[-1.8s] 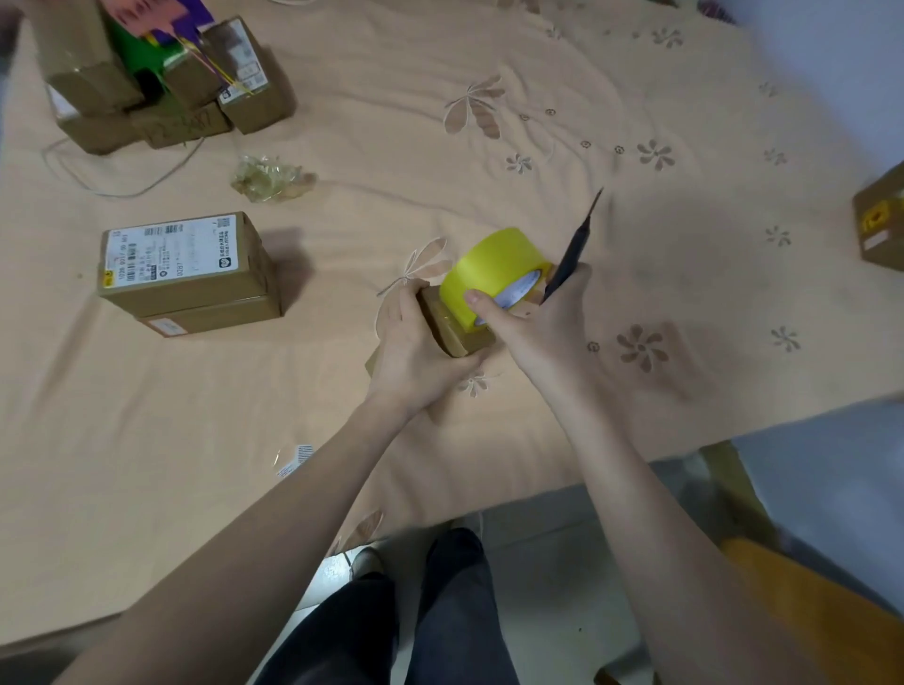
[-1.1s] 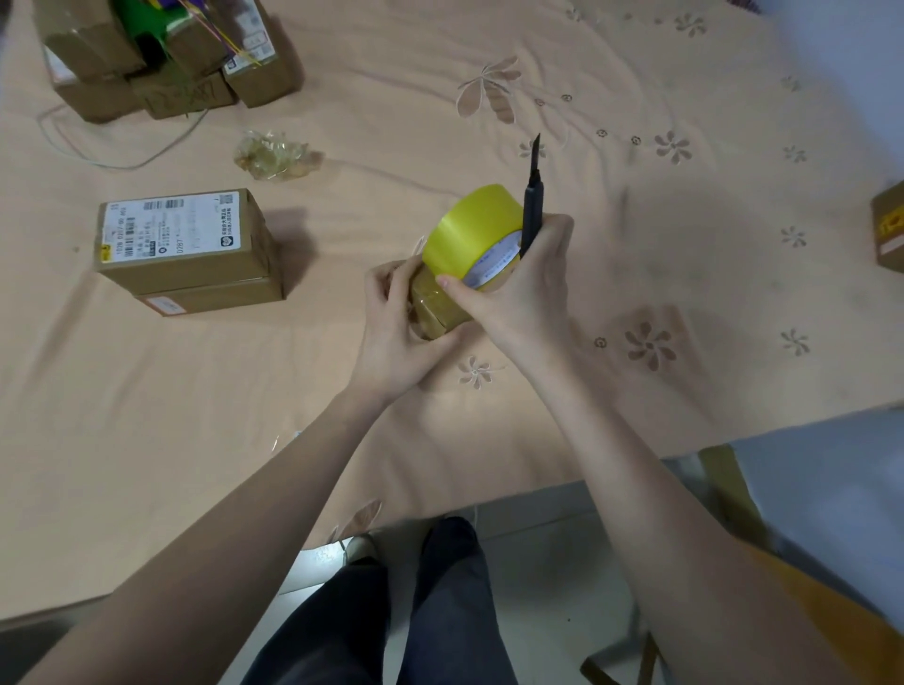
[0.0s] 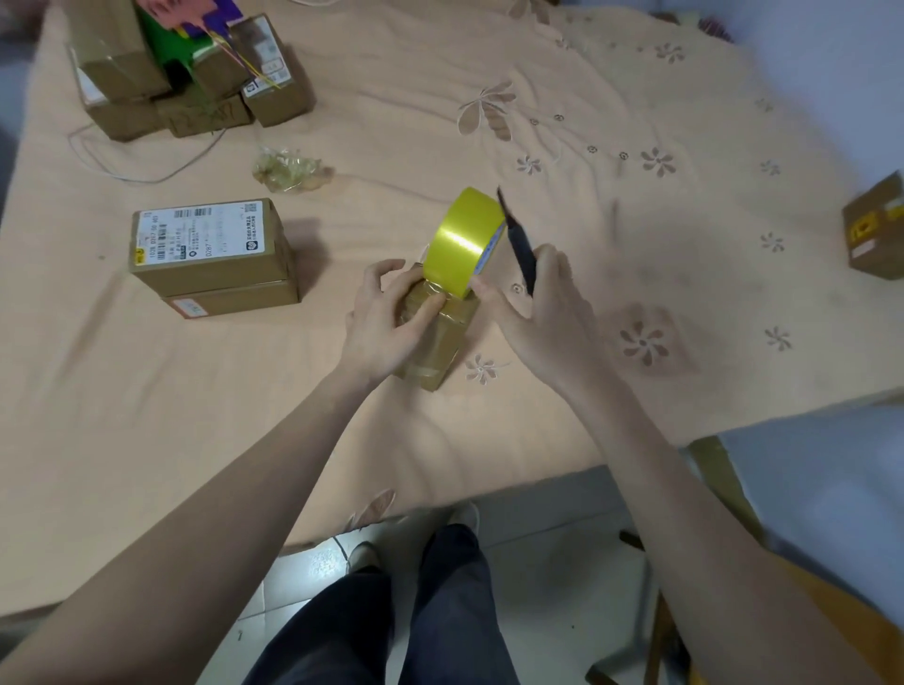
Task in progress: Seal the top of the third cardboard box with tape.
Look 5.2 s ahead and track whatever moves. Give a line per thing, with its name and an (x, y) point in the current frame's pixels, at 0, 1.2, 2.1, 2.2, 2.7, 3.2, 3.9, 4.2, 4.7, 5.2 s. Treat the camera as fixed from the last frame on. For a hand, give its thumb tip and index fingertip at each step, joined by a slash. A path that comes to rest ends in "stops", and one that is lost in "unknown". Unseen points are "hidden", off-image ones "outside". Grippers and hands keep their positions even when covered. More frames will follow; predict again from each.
yellow tape roll: (465, 242) (463, 237) (559, 184) stops
black utility knife: (521, 251) (471, 307) (494, 284) (490, 289) (486, 288) (517, 303) (491, 359) (497, 378) stops
small cardboard box with white shipping label: (435, 329) (429, 333) (433, 328) (431, 327) (432, 326) (433, 315) (393, 371) (397, 366) (394, 375) (391, 367)
left hand: (438, 295)/(432, 273) (438, 303)/(419, 257) (440, 293)/(415, 263) (441, 292)/(416, 266) (423, 288)/(419, 267) (410, 341)/(381, 302) (370, 353)/(338, 352) (371, 335)/(346, 306) (381, 317)/(376, 308) (351, 306)/(346, 293)
right hand: (474, 280)/(522, 283) (481, 300)/(485, 307) (447, 290)/(481, 302) (446, 290)/(477, 304) (448, 292)/(474, 303) (486, 292)/(493, 306) (497, 372)/(515, 354) (418, 313)/(422, 314) (394, 310)/(404, 319) (435, 304)/(436, 299)

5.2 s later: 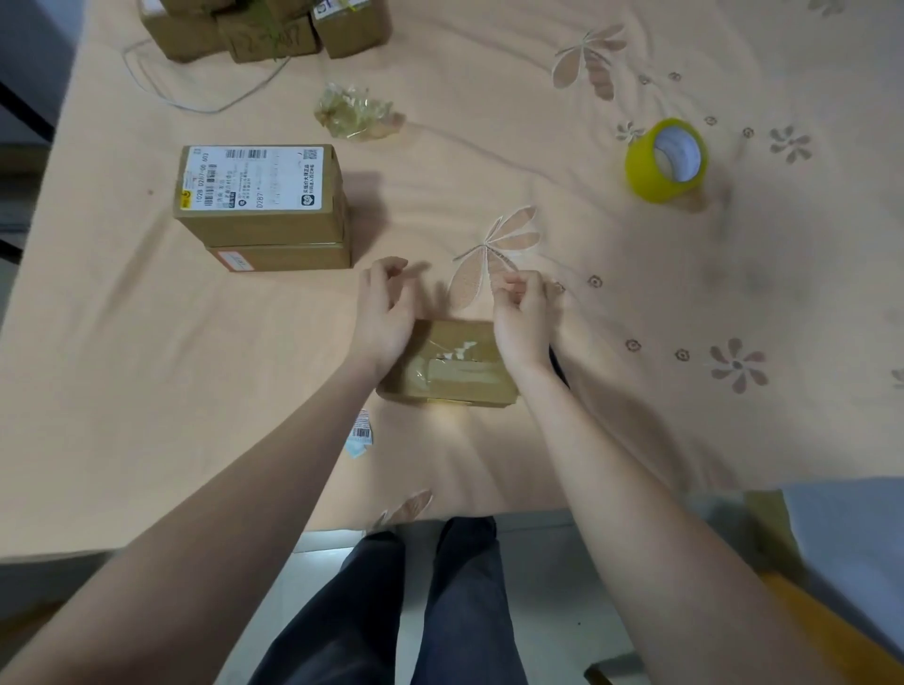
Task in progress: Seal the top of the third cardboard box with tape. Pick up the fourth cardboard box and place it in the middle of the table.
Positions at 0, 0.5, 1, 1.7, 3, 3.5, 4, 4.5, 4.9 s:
small cardboard box with white shipping label: (448, 363) (445, 306) (442, 241) (411, 230) (403, 229) stops
left hand: (409, 283)/(404, 266) (397, 276)/(385, 282) (387, 290)/(390, 239) (395, 291)/(381, 227) outside outside outside outside outside
right hand: (503, 292)/(504, 285) (495, 275)/(511, 274) (480, 277)/(480, 225) (451, 263)/(448, 209) outside outside outside outside outside

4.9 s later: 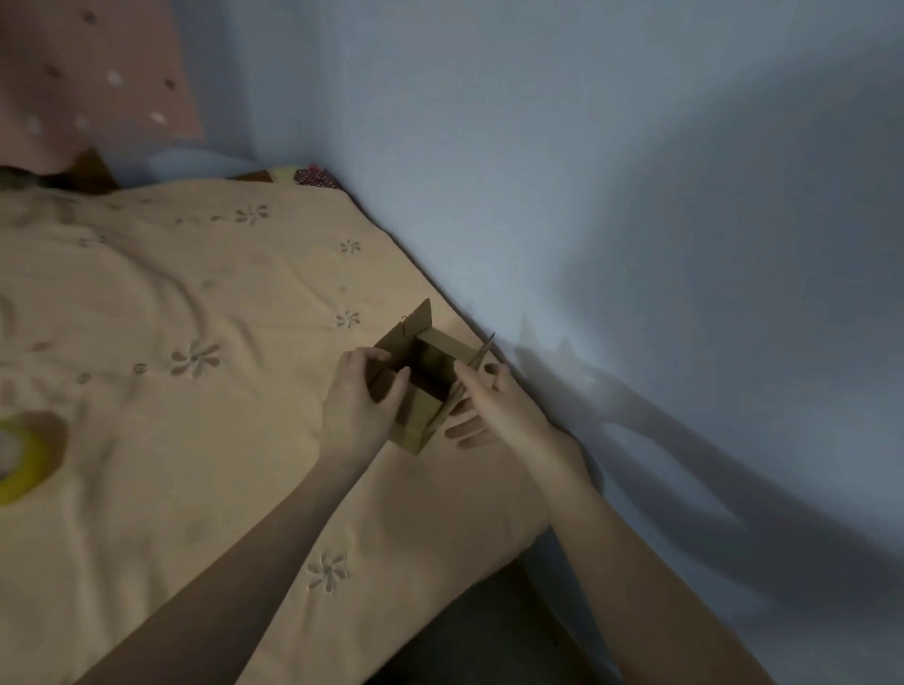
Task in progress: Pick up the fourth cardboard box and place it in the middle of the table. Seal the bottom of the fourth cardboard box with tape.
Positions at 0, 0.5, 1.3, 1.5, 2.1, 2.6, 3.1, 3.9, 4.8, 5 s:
yellow tape roll: (17, 460) (17, 460) (17, 460) (17, 460) (17, 460) (17, 460) outside hidden hidden hidden
small cardboard box with open flaps: (427, 376) (185, 396) outside outside outside stops
left hand: (406, 368)/(390, 356) (54, 433)/(50, 394) outside outside outside outside outside unknown
right hand: (451, 365)/(472, 355) (213, 433)/(194, 406) outside outside outside outside outside unknown

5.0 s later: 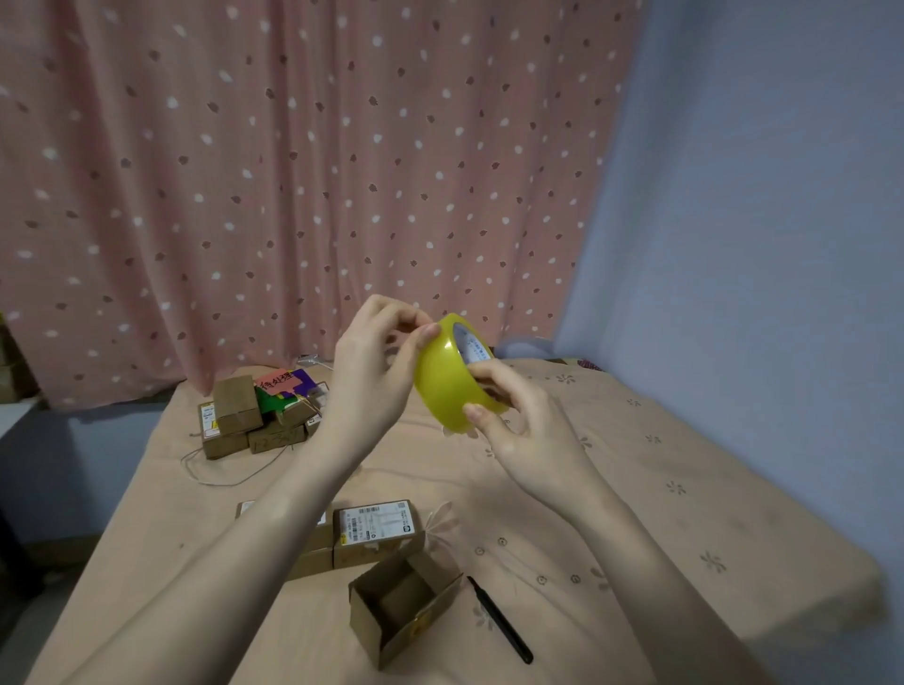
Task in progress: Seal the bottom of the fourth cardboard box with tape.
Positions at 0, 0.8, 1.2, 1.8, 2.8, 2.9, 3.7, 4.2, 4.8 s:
yellow tape roll: (458, 373) (453, 440) (465, 485) (478, 534) (458, 658) (456, 655) (460, 672) outside (451, 682)
left hand: (430, 322)/(431, 334) (448, 343)/(443, 353) (475, 409)/(476, 413) (471, 455)/(471, 463) (411, 601)/(422, 606) (409, 601)/(418, 607) (397, 586)/(401, 592) (413, 605)/(414, 610) (400, 598)/(406, 601)
right hand: (462, 404)/(451, 374) (486, 472)/(466, 453) (526, 412)/(494, 397) (487, 460)/(459, 473) (433, 635)/(440, 649) (425, 630)/(445, 649) (420, 621)/(447, 638) (423, 628)/(426, 636) (420, 623)/(419, 627)

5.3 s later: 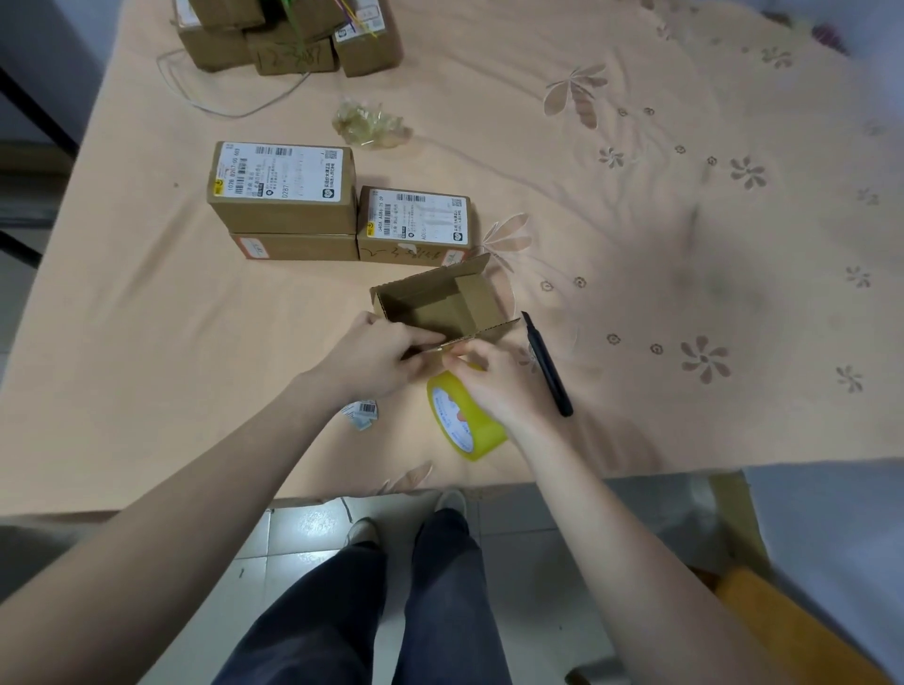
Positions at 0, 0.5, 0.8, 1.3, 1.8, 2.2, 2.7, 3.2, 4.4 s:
black utility knife: (548, 364) (548, 364) (548, 364) (548, 364) (548, 364) (548, 364) (542, 354) (551, 335) (472, 358)
left hand: (429, 348)/(451, 344) (430, 344)/(449, 344) (430, 327)/(439, 338) (439, 340)/(437, 334) (439, 337)/(427, 346) (438, 338)/(419, 352) (424, 358)/(440, 349) (459, 364)/(461, 348) (459, 376)/(468, 345)
right hand: (440, 352)/(443, 356) (444, 349)/(447, 353) (448, 346)/(465, 364) (442, 389)/(435, 399) (437, 366)/(434, 400) (439, 353)/(444, 386) (545, 374)/(554, 366) (551, 355)/(559, 347) (467, 347)/(473, 349)

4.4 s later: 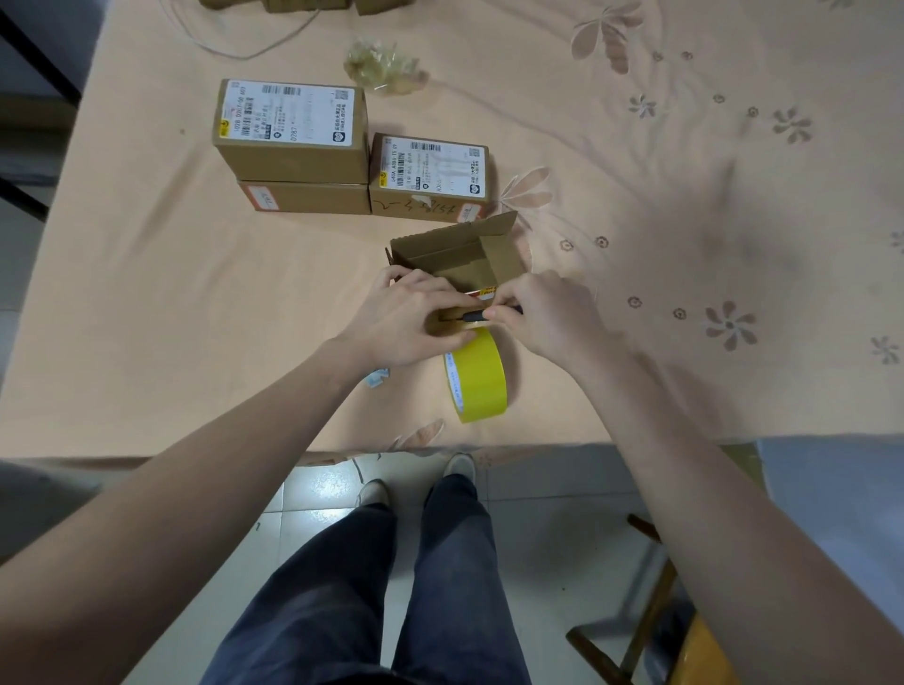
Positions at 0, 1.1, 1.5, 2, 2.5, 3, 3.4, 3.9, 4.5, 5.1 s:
yellow tape roll: (476, 376) (482, 381) (486, 382) (552, 367) (584, 353) (579, 333) (546, 350) (531, 349) (571, 356) (549, 346)
black utility knife: (487, 314) (534, 336) (536, 337) (601, 300) (636, 277) (639, 267) (593, 282) (592, 343) (608, 258) (565, 261)
small cardboard box with open flaps: (456, 267) (455, 260) (459, 263) (463, 278) (465, 281) (472, 276) (485, 273) stops
left hand: (473, 330)/(483, 300) (457, 293)/(454, 277) (466, 297)/(447, 305) (425, 300)/(446, 303) (488, 280)/(483, 270) (427, 272)/(456, 266) (521, 281)/(524, 287) (514, 282)/(523, 283) (493, 259)/(500, 261) (470, 279)/(476, 284)
right hand: (482, 302)/(488, 306) (500, 344)/(516, 344) (497, 342)/(522, 346) (552, 319)/(586, 311) (583, 300)/(619, 292) (576, 294)/(615, 283) (537, 307)/(575, 301) (530, 329)/(535, 340) (542, 290)/(597, 296) (514, 298)/(559, 293)

